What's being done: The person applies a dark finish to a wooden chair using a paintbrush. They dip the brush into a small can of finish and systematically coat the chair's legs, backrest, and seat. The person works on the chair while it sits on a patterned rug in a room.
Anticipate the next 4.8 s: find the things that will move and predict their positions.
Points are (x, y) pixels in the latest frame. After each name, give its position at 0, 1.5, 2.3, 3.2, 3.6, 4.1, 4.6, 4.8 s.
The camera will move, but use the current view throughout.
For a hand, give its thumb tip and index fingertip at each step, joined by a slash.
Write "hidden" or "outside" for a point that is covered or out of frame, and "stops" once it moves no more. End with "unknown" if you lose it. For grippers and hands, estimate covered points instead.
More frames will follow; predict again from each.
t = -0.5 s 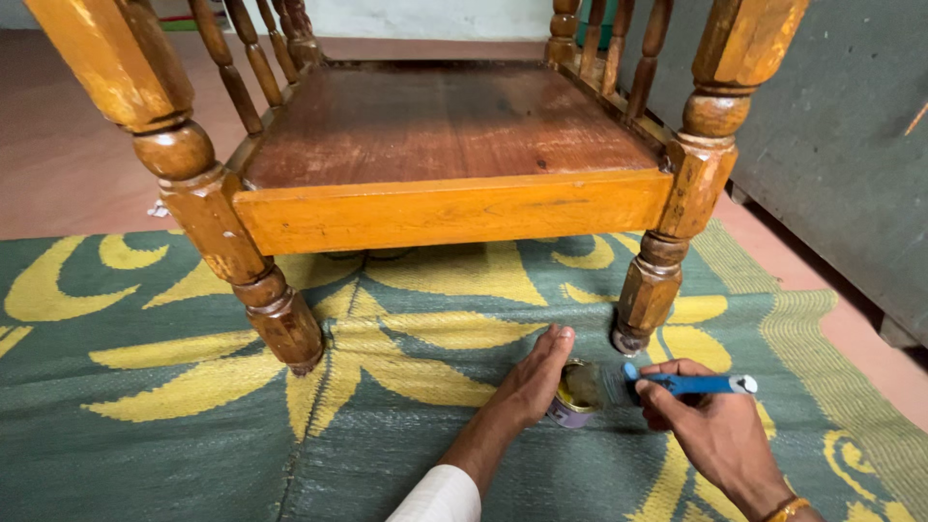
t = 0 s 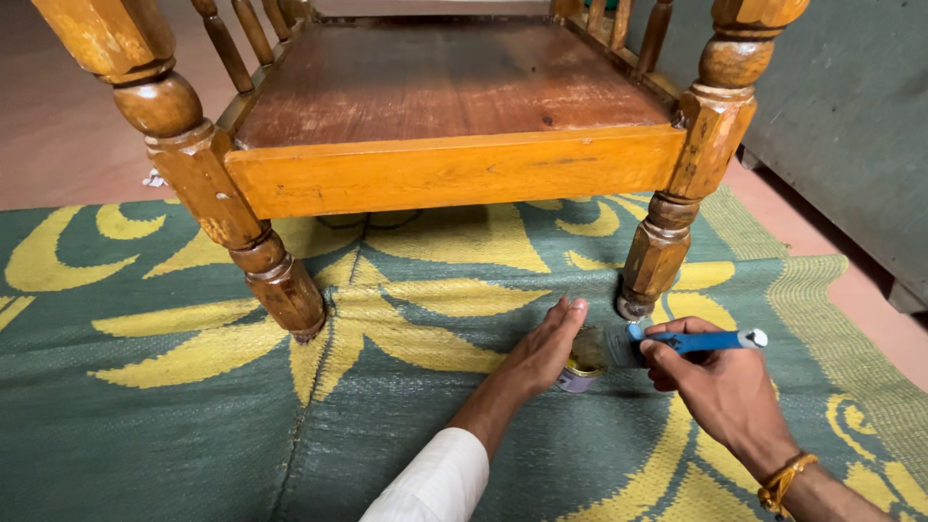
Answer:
blue-handled paintbrush: (670, 342) hidden hidden hidden hidden outside outside outside

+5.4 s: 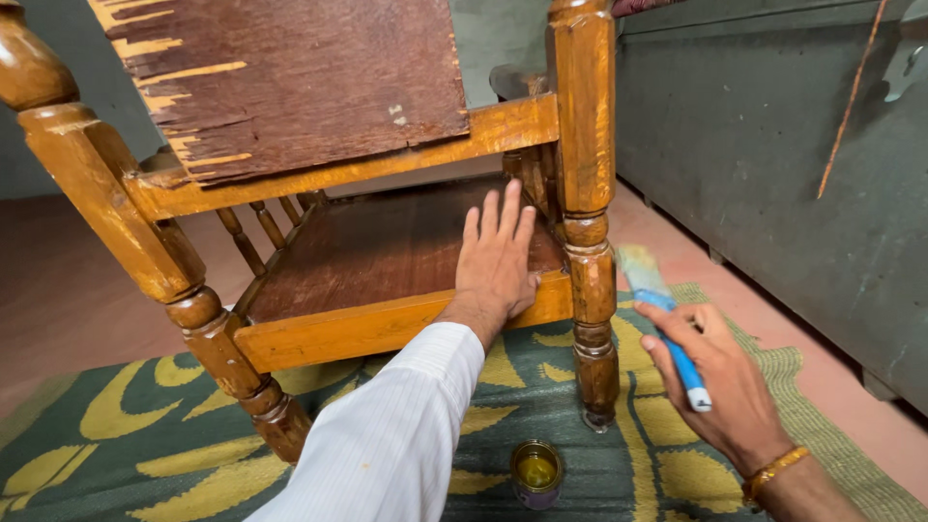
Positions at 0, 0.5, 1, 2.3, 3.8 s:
blue-handled paintbrush: (664, 325) (638, 311) (659, 280) (678, 306) (685, 261)
left hand: (540, 277)/(526, 204) (540, 281)/(512, 253) (535, 272)/(514, 252) stops
right hand: (646, 342)/(639, 302) (615, 345)/(615, 300) (643, 287)/(648, 248) (657, 297)/(653, 276) (679, 277)/(654, 236)

